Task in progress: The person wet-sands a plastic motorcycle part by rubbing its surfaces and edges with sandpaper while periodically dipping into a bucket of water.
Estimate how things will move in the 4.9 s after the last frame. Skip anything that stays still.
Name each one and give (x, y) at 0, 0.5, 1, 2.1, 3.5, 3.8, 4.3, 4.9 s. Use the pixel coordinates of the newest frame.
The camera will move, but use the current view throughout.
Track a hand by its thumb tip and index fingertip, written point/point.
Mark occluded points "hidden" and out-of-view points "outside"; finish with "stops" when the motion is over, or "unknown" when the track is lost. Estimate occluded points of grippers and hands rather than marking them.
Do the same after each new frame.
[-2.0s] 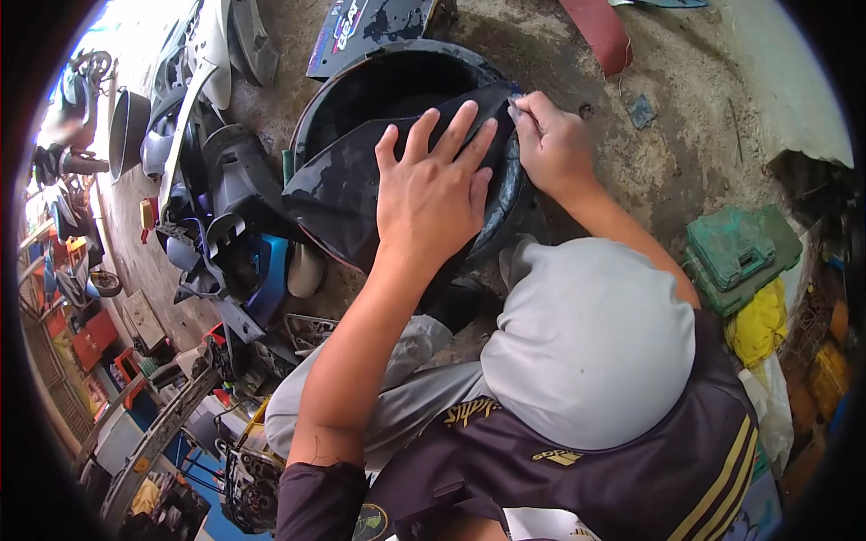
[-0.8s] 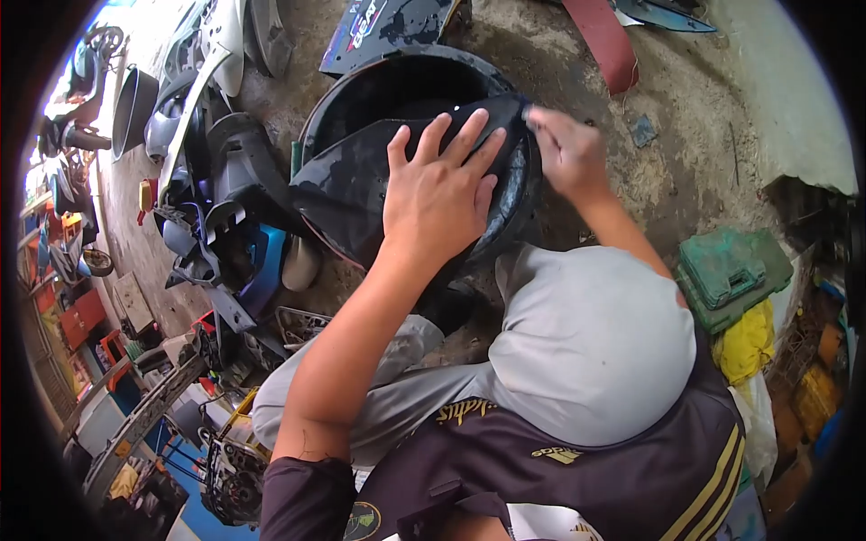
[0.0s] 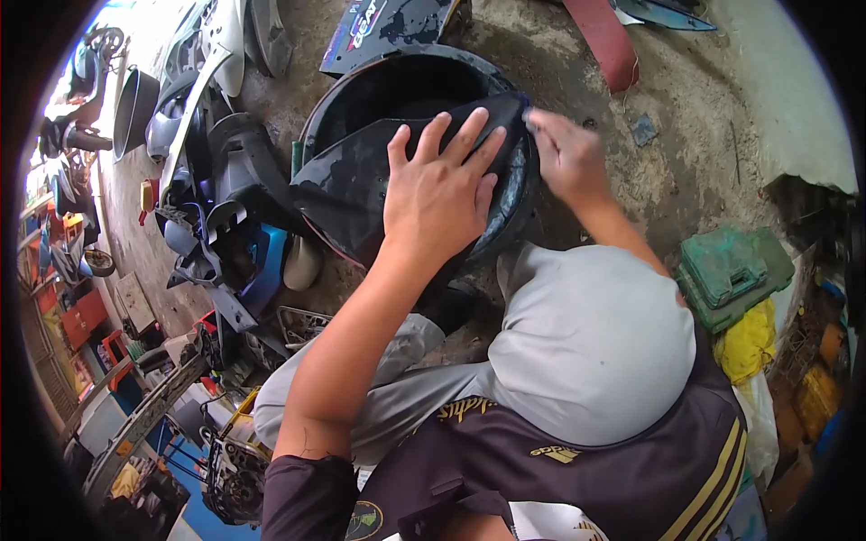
small folded sandpaper piece: (529, 120) (527, 121) (531, 113) (524, 128) (523, 109) (521, 108) (531, 100) (525, 113)
right hand: (538, 126)/(529, 114) (535, 125)/(528, 114) (541, 120)/(533, 108) (531, 132)/(526, 121) (522, 119)/(519, 109) (527, 112)/(523, 102) (530, 108)/(528, 98) (529, 118)/(525, 106)

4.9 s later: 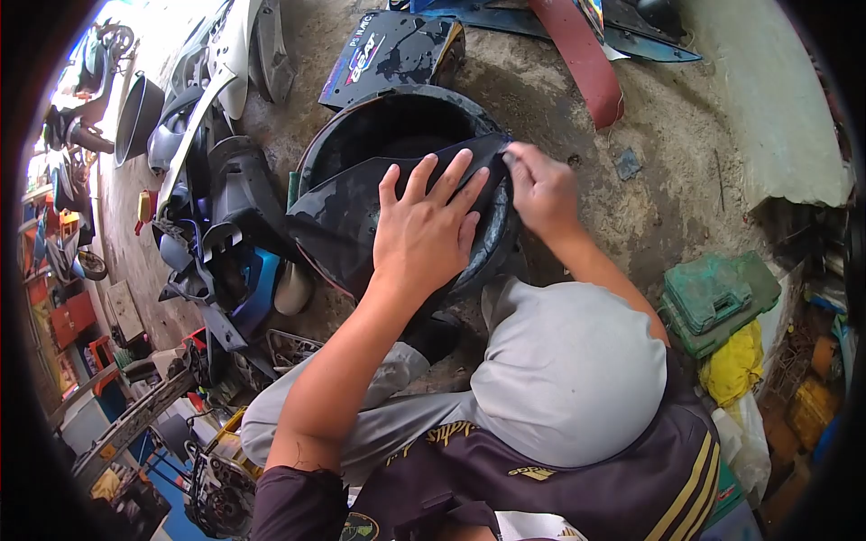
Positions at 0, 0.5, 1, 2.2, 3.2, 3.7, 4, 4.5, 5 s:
black plastic motorcycle panel: (383, 226) (383, 225) (382, 225) (384, 232) (393, 230) (301, 304) (280, 298) (271, 240) (299, 217)
small folded sandpaper piece: (507, 154) (513, 148) (514, 140) (514, 146) (628, 164) (557, 148) (439, 205) (428, 155) hidden
right hand: (511, 159)/(508, 147) (516, 157)/(511, 147) (517, 144)/(513, 135) (519, 155)/(514, 146) (629, 165)/(621, 158) (562, 164)/(557, 154) (447, 207)/(452, 196) (429, 158)/(439, 162) (430, 167)/(421, 175)

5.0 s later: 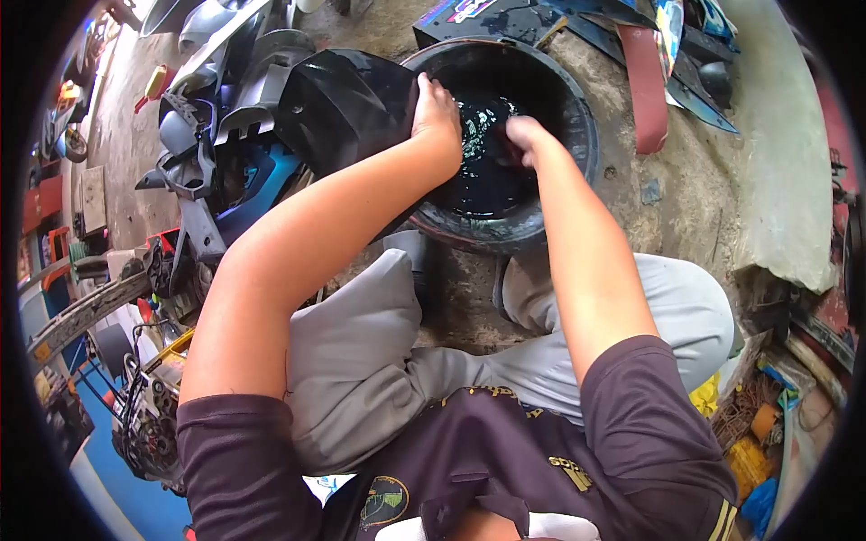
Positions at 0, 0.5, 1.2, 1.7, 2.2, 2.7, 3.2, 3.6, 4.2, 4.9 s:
black plastic motorcycle panel: (359, 122) (362, 118) (362, 119) (360, 123) (383, 173) (449, 188) (474, 184) (496, 183) (508, 169) (506, 167)
small folded sandpaper piece: hidden hidden hidden hidden (569, 48) (636, 100) (621, 125) (599, 174) (589, 178) (592, 161)
left hand: (446, 154)/(451, 100) (452, 165)/(455, 111) (445, 161)/(453, 113) (451, 167)/(459, 108) (449, 159)/(449, 83) (530, 198)/(541, 111) (557, 210)/(578, 148) (571, 200)/(582, 147) (574, 182)/(582, 135) (567, 182)/(589, 123)
right hand: (498, 126)/(484, 131) (493, 130)/(484, 137) (503, 121)/(494, 127) (502, 120)/(495, 125) (566, 46)/(569, 42) (633, 100)/(636, 101) (618, 131)/(619, 126) (601, 187)/(601, 176) (590, 191)/(593, 179) (590, 171)/(594, 162)

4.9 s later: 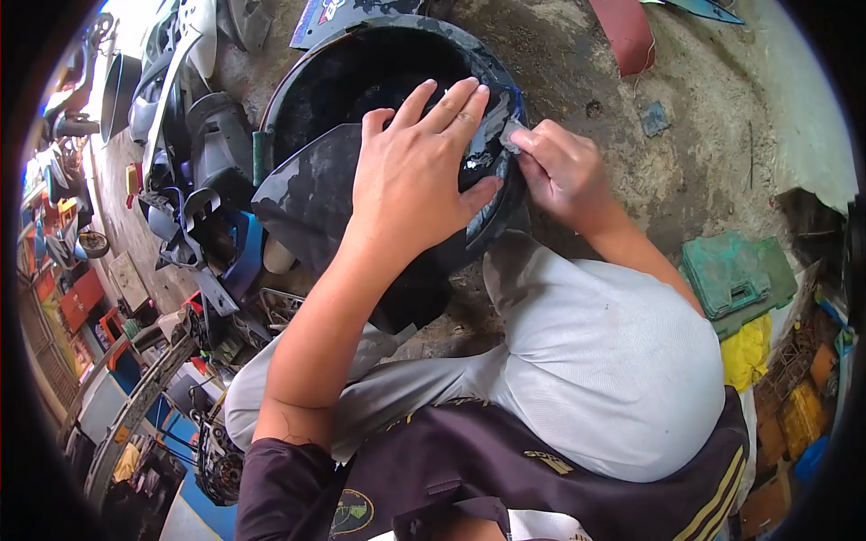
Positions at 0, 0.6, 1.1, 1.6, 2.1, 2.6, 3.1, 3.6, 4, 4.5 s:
small folded sandpaper piece: (513, 135) (526, 120) (512, 136) (513, 136) (523, 118) (521, 126) (526, 122) (524, 124) (526, 117) (528, 112)
left hand: (482, 178)/(482, 86) (481, 178)/(480, 86) (469, 187)/(479, 85) (470, 188)/(475, 87) (465, 185)/(479, 85) (467, 183)/(481, 93) (473, 183)/(489, 109) stops
right hand: (517, 147)/(513, 137) (531, 137)/(523, 121) (523, 145)/(514, 131) (521, 147)/(514, 132) (526, 133)/(519, 120) (525, 142)/(516, 128) (529, 143)/(518, 129) (528, 134)/(521, 122) (525, 135)/(517, 121) (535, 123)/(524, 109)

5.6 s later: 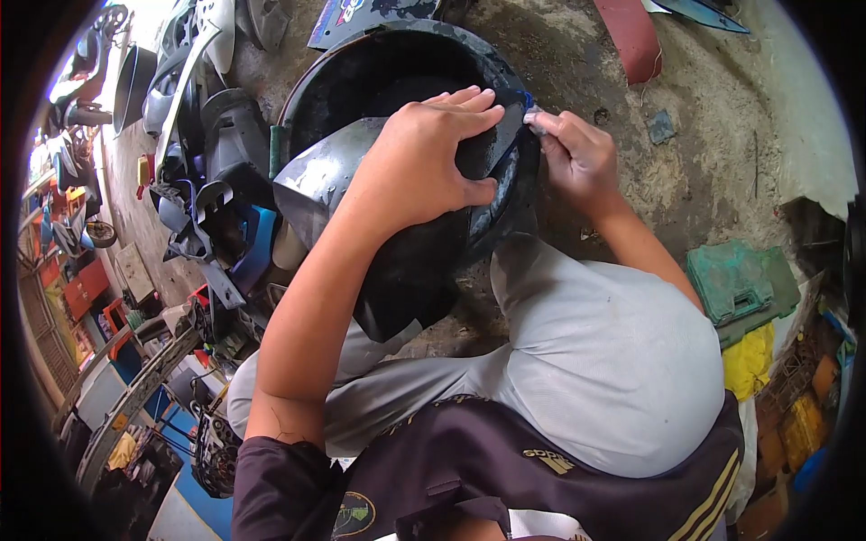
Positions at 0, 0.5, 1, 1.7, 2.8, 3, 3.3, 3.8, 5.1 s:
black plastic motorcycle panel: (392, 210) (392, 210) (404, 204) (403, 210) (417, 229) (454, 249) (455, 239) (454, 239) (460, 231)
small folded sandpaper piece: (534, 120) (526, 132) (533, 129) (533, 128) (538, 160) (550, 163) (565, 169) stops
left hand: (480, 182)/(497, 108) (481, 183)/(496, 108) (501, 178)/(506, 117) (502, 155)/(505, 109) (482, 191)/(454, 131) (511, 222)/(502, 167) (514, 207)/(525, 149) (521, 200)/(542, 153) (512, 185)/(544, 149)
right hand: (534, 144)/(520, 132) (532, 144)/(519, 132) (531, 142)/(535, 136) (532, 142)/(533, 131) (539, 171)/(542, 160) (557, 170)/(556, 161) (563, 181)/(564, 171) (560, 185)/(560, 177) (560, 176)/(562, 175)

